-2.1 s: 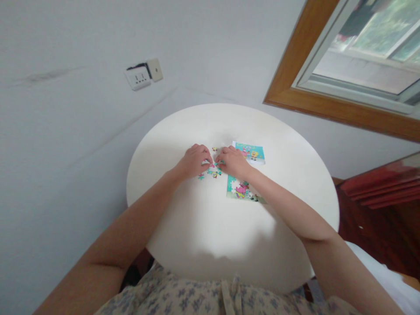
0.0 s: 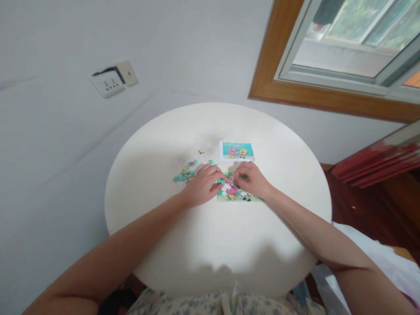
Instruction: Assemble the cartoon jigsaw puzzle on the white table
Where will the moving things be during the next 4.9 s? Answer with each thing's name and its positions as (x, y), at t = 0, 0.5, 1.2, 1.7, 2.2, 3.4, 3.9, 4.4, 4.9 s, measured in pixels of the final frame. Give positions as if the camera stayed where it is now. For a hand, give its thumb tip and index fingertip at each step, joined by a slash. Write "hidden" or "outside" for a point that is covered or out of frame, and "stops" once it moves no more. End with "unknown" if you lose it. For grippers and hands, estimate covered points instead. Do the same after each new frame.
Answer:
left hand: (223, 184)/(226, 181) (224, 185)/(224, 185) (223, 186)/(223, 187) (223, 183)/(223, 185) (225, 186)/(226, 188) (225, 192)/(224, 185) stops
right hand: (234, 177)/(235, 181) (231, 182)/(232, 185) (233, 178)/(235, 182) (232, 181)/(233, 185) (230, 179)/(233, 182) (241, 181)/(231, 179) (238, 186)/(232, 190) (241, 183)/(231, 184) (248, 173)/(236, 173)

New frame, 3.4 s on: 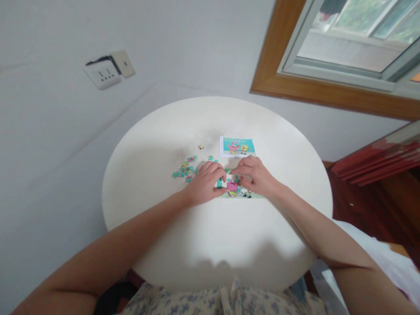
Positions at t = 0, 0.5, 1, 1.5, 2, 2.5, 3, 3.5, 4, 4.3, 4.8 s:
small pink and turquoise jigsaw piece: (194, 158) (194, 158) (194, 158) (194, 158) (194, 158) (194, 158) (192, 158) (194, 158) (225, 170) (233, 176) (233, 173)
left hand: (225, 189)/(224, 182) (226, 189)/(225, 183) (227, 189)/(225, 182) (226, 189)/(229, 184) (187, 152)/(191, 151) (185, 163)/(186, 159) (193, 161)/(192, 157) (194, 158)/(191, 159) (223, 170)/(220, 171) (229, 179)/(227, 178) (230, 177)/(231, 177)
right hand: (241, 178)/(231, 176) (238, 183)/(232, 186) (241, 179)/(231, 181) (249, 170)/(237, 170) (248, 173)/(236, 176) (247, 172)/(236, 176) (246, 173)/(235, 177) (246, 173)/(236, 177) (237, 168)/(234, 176) (234, 170)/(238, 183) (237, 173)/(238, 180)

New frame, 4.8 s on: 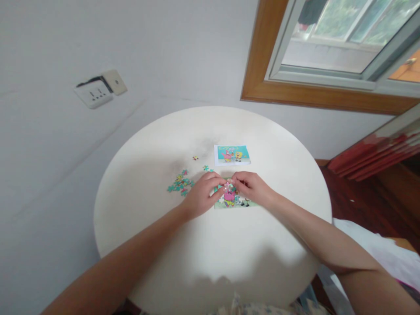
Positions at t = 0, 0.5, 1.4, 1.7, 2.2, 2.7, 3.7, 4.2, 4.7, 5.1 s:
left hand: (226, 187)/(228, 187) (223, 184)/(225, 189) (223, 192)/(225, 189) (227, 199)/(228, 192) stops
right hand: (233, 183)/(235, 189) (232, 181)/(236, 189) (234, 178)/(234, 182) (231, 180)/(233, 182) (229, 183)/(235, 182) (236, 181)/(232, 181) (236, 183)/(232, 183) (235, 191)/(230, 183) (235, 187)/(232, 183) (235, 186)/(233, 184)

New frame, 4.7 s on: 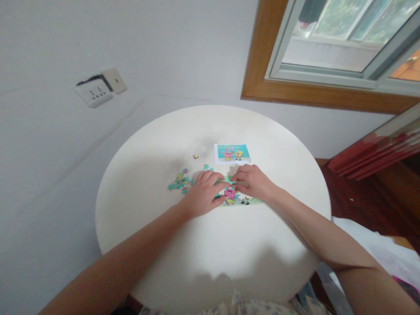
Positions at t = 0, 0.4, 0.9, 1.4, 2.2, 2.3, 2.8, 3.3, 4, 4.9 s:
left hand: (226, 197)/(229, 188) (227, 197)/(230, 188) (227, 197)/(229, 189) (226, 197)/(229, 189) (194, 169)/(197, 166) (180, 166)/(185, 165) (178, 180)/(179, 174) (184, 185)/(187, 178) (186, 180)/(187, 178) (186, 179)/(186, 175)
right hand: (235, 186)/(232, 182) (235, 185)/(233, 182) (237, 183)/(232, 183) (238, 183)/(231, 183) (241, 173)/(234, 172) stops

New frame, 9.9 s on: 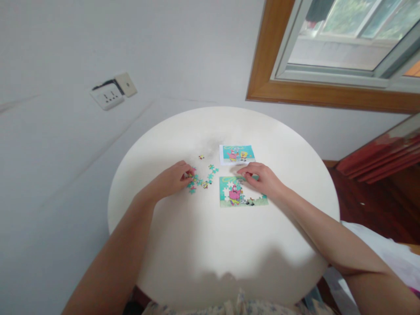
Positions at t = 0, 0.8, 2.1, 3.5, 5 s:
small teal patterned jigsaw piece: (191, 175) (196, 171) (234, 180) (240, 178) (241, 181)
left hand: (193, 179)/(193, 178) (197, 171)/(194, 174) (229, 188)/(230, 181) (224, 190)/(228, 188) (230, 196)/(236, 193)
right hand: (246, 175)/(238, 174) (246, 175)/(237, 175) (234, 180)/(239, 193) (240, 178)/(241, 184) (241, 180)/(246, 186)

